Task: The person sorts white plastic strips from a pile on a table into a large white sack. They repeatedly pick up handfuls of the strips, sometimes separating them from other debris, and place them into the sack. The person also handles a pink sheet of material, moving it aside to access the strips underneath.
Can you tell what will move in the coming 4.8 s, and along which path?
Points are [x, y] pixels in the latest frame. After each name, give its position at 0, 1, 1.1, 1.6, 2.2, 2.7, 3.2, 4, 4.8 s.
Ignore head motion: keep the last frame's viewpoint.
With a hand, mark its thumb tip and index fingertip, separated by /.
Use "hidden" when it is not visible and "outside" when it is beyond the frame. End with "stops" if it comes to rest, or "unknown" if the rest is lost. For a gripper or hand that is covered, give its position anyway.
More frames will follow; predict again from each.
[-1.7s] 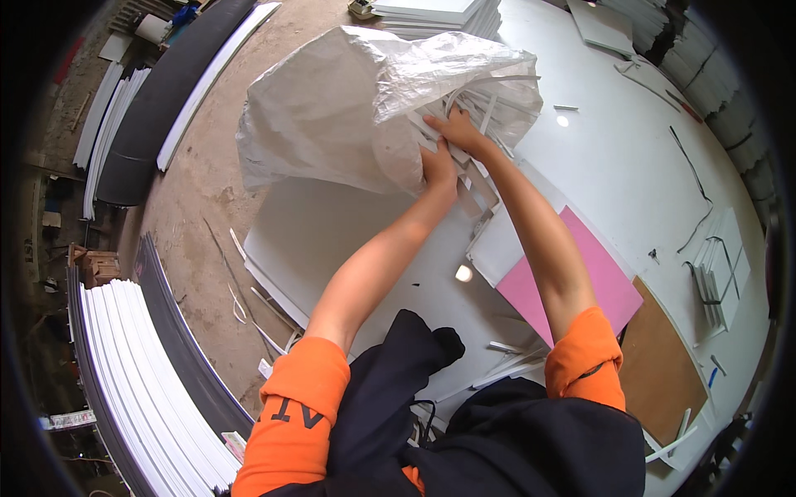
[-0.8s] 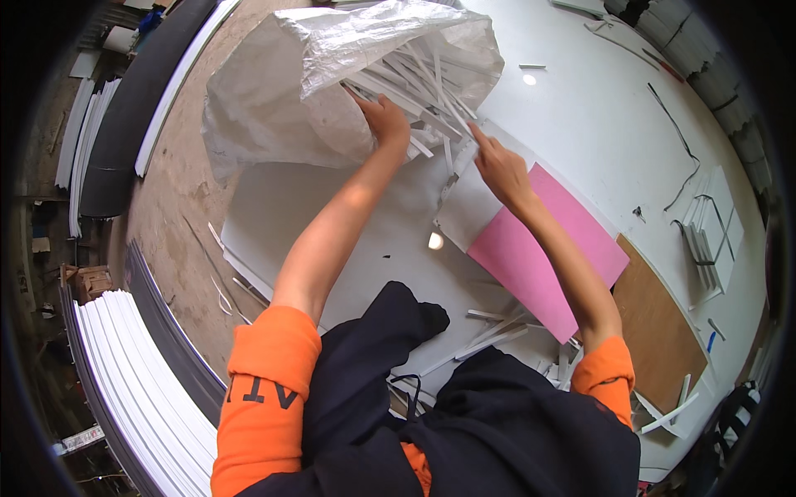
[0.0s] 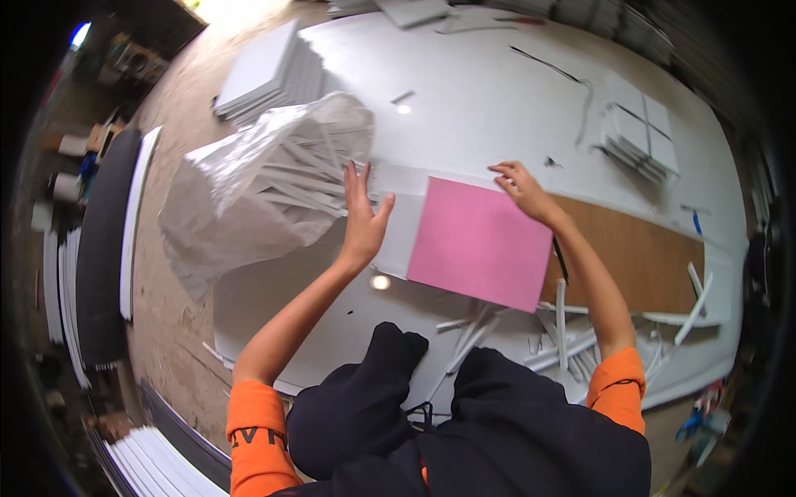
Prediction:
large bunch of white plastic strips: [570, 348] [606, 354] [606, 354] [620, 352] [623, 352] [624, 349] [664, 377] [493, 122] [496, 106]
left hand: [390, 196]/[364, 165] [564, 352]/[602, 336] [565, 356]/[596, 326] [597, 346]/[581, 314] [613, 331]/[603, 311] [623, 325]/[614, 325] [661, 354]/[661, 333] [468, 94]/[483, 87] [347, 144]/[326, 119]
right hand: [497, 180]/[492, 170] [594, 353]/[608, 347] [598, 356]/[614, 352] [646, 366]/[655, 384] [629, 323]/[645, 335] [627, 331]/[634, 332] [657, 368]/[673, 365] [483, 120]/[518, 63] [510, 142]/[489, 77]

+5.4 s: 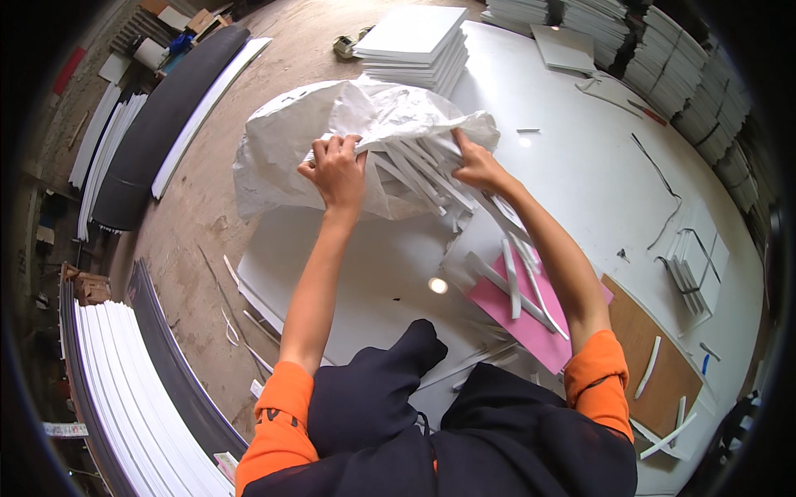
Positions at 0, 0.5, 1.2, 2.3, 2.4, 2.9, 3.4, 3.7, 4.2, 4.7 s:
large white woven sack: [342, 143] [337, 153] [345, 150] [360, 161] [362, 161] [265, 84] [329, 103] [371, 98] [362, 100] [391, 55]
large bunch of white plastic strips: [460, 174] [404, 169] [428, 175] [416, 153] [416, 153] hidden hidden hidden hidden hidden
left hand: [365, 152]/[354, 141] [341, 159]/[350, 166] [380, 181]/[365, 166] [336, 205]/[336, 205] [307, 187]/[316, 189] [70, 88]/[90, 86] [108, 22]/[121, 26] outside/[170, 1] outside outside
right hand: [459, 173]/[454, 127] [399, 88]/[410, 83] [379, 170]/[404, 146] [482, 140]/[490, 147] [483, 116]/[492, 125] outside unknown

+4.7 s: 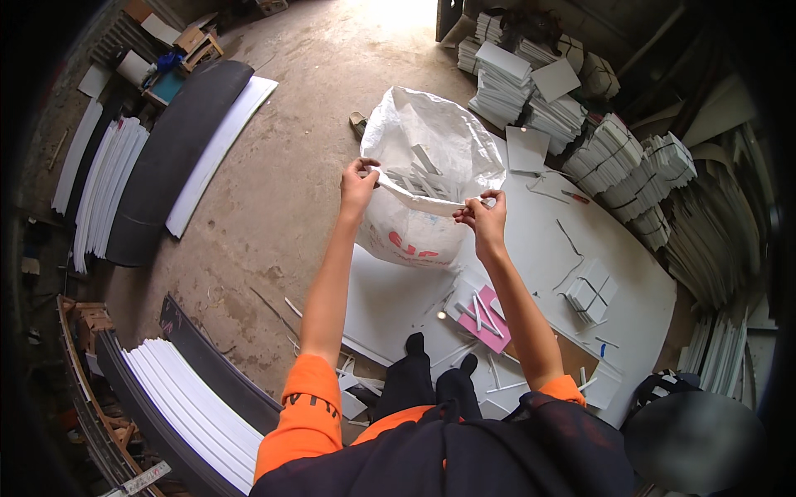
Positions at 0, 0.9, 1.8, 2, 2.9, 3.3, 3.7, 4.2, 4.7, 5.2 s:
handful of white plastic offcuts: [483, 314] [483, 314] [486, 310] [484, 308] [487, 321] [512, 243] [468, 111] [456, 165] hidden hidden
left hand: [377, 175]/[378, 164] [389, 209]/[362, 198] [433, 316]/[428, 304] [431, 307]/[428, 295] [480, 325]/[479, 318] [474, 254]/[475, 232] [420, 167]/[419, 150] [448, 139]/[455, 126] [441, 285]/[453, 279] [418, 314]/[424, 309]
right hand: [469, 200]/[480, 196] [535, 244]/[538, 240] [481, 328]/[498, 309] [477, 318]/[499, 299] [484, 327]/[495, 319] [492, 252]/[508, 237] [454, 121]/[475, 116] [519, 166]/[515, 163] [333, 469]/[333, 465] [371, 426]/[368, 425]

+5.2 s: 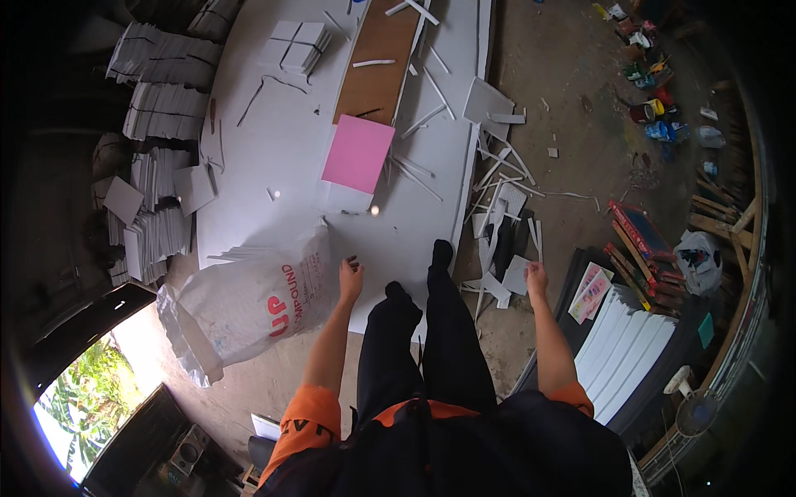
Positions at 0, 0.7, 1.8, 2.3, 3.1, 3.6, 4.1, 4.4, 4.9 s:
handful of thin white plastic strips: [413, 162] [412, 158] [425, 109] [432, 113] [414, 90] [92, 284] [115, 366] [186, 330] [202, 348]
left hand: [361, 265]/[354, 257] [418, 165]/[388, 160] [427, 123]/[411, 116] [430, 125]/[422, 117] [423, 131]/[395, 107] [183, 271]/[144, 283] [154, 341]/[137, 352] [218, 337]/[196, 327] [183, 342]/[174, 337]
right hand: [528, 264]/[528, 267] [470, 141]/[489, 137] [449, 103]/[453, 97] [432, 112]/[443, 113] [407, 117]/[426, 103] [134, 315]/[118, 265] [140, 373]/[124, 350] [202, 334]/[191, 303] [175, 314]/[170, 305]

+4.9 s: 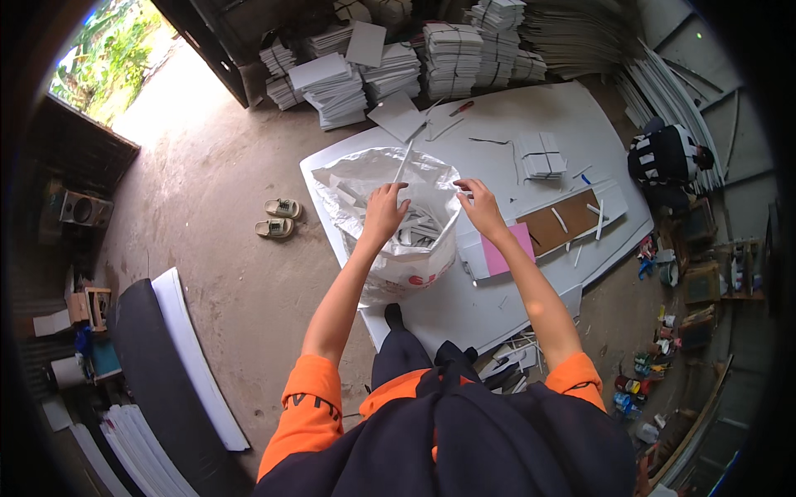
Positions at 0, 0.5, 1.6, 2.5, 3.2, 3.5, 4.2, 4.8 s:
left hand: [409, 202]/[405, 187] [520, 262]/[523, 259] [570, 236]/[574, 232] [562, 225]/[564, 222] [571, 249]/[575, 241] [562, 250]/[564, 239] [565, 255]/[565, 240] [566, 252]/[568, 246]
right hand: [459, 195]/[459, 186] [581, 330]/[579, 325] [578, 262]/[576, 263] [564, 256]/[569, 253] [573, 256]/[583, 255] [572, 243]/[583, 241] [569, 248]/[579, 241] [578, 256]/[583, 255]

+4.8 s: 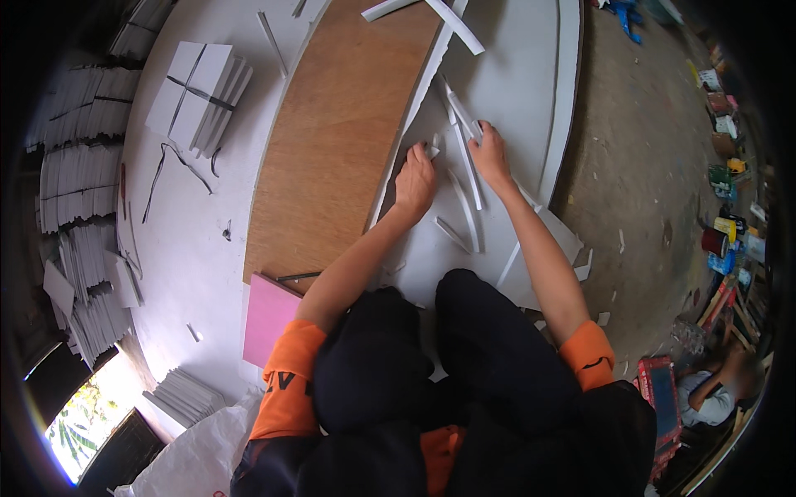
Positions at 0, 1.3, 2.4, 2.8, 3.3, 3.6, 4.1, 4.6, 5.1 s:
handful of mixed white plastic strips: [460, 143] [520, 83] [479, 96] [472, 101] [415, 41] outside [344, 23] outside [227, 45]
few thick white plastic strips: [433, 11] [433, 11] [433, 11] [433, 11] [433, 11] [433, 11] [413, 6] outside [246, 40]
left hand: [431, 163]/[423, 145] [440, 144]/[424, 121] [436, 128]/[438, 101] [460, 100]/[463, 101] [432, 45]/[423, 34] outside [353, 41]/[336, 37] outside [246, 29]/[233, 35]
right hand: [473, 137]/[482, 121] [514, 64]/[520, 64] [488, 124]/[501, 115] [468, 100]/[478, 96] [434, 16]/[431, 24] unknown

